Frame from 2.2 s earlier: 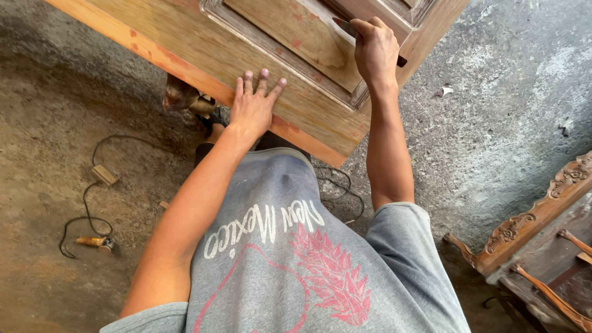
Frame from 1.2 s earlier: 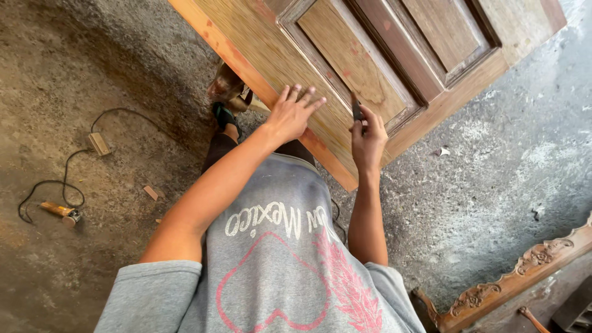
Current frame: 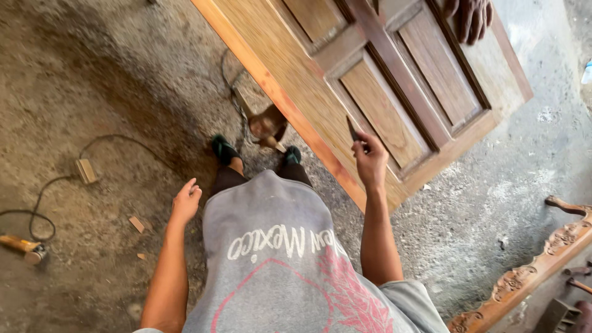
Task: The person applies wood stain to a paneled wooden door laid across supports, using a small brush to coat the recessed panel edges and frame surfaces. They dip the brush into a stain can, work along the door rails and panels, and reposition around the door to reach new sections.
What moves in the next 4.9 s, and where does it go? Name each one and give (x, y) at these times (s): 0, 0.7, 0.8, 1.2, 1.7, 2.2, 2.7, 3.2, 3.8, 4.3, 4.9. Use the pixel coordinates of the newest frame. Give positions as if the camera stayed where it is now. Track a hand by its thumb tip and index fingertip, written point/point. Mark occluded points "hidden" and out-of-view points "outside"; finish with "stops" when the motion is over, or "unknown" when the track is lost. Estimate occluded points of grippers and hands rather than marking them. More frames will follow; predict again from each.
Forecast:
small dark-handled putty knife: (355, 135) (241, 98) (224, 92) (200, 57) (207, 26) (236, 79) (222, 45) (213, 41) (207, 62) (213, 58) (211, 53)
left hand: (201, 185)/(195, 173) (132, 198)/(128, 190) (132, 200)/(128, 192) (114, 157)/(114, 152) (91, 9)/outside (210, 9)/outside (175, 3)/outside (174, 2)/outside (173, 4)/outside (173, 7)/outside (172, 8)/outside
right hand: (356, 141)/(357, 132) (246, 107)/(247, 96) (230, 100)/(230, 89) (203, 63)/(203, 53) (208, 33)/(212, 22) (228, 85)/(237, 82) (214, 48)/(228, 42) (207, 41)/(224, 31) (191, 71)/(208, 65) (200, 67)/(214, 61) (200, 61)/(214, 54)

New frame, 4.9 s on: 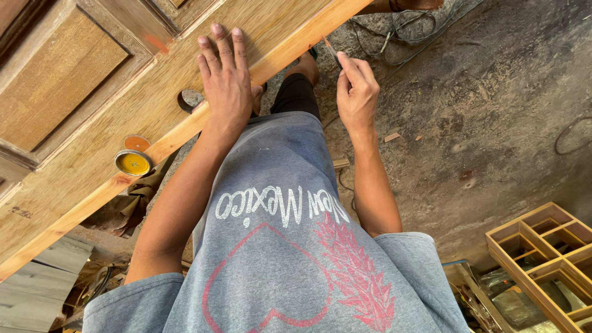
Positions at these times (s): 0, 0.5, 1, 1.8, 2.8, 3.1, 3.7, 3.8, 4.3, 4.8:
small dark-handled putty knife: (336, 56) (325, 60) (342, 42) (348, 44) (336, 37) (334, 37) (345, 43) stops
right hand: (344, 71)/(340, 52) (336, 77)/(331, 60) (347, 61)/(344, 41) (352, 60)/(352, 41) (346, 54)/(342, 37) (342, 53)/(338, 37) (344, 59)/(344, 38) (350, 61)/(350, 39) stops

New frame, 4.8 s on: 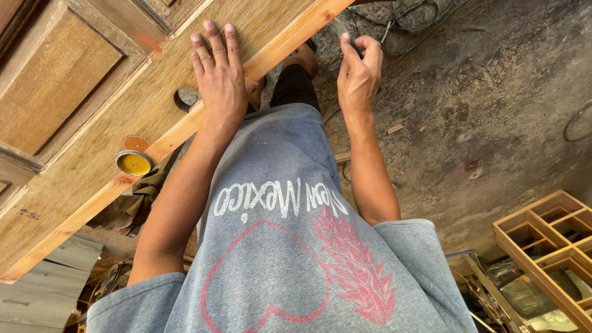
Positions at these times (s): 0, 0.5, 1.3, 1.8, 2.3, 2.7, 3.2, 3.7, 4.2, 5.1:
small dark-handled putty knife: (343, 34) (335, 31) (330, 31) (331, 33) (344, 26) (342, 29) (351, 27) (346, 30) (349, 24) (314, 47)
right hand: (348, 52)/(343, 28) (340, 55)/(334, 28) (338, 45)/(330, 22) (341, 51)/(333, 26) (345, 45)/(338, 21) (347, 49)/(341, 25) (354, 42)/(351, 18) (342, 40)/(343, 16) (358, 41)/(355, 17) (323, 63)/(316, 45)

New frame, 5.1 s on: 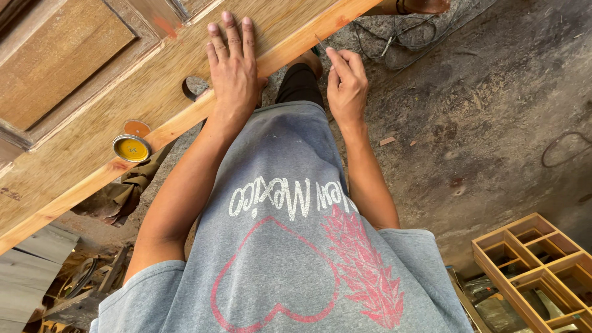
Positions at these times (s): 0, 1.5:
small dark-handled putty knife: (327, 49) (306, 52)
right hand: (333, 65)/(329, 47) (311, 63)/(307, 39)

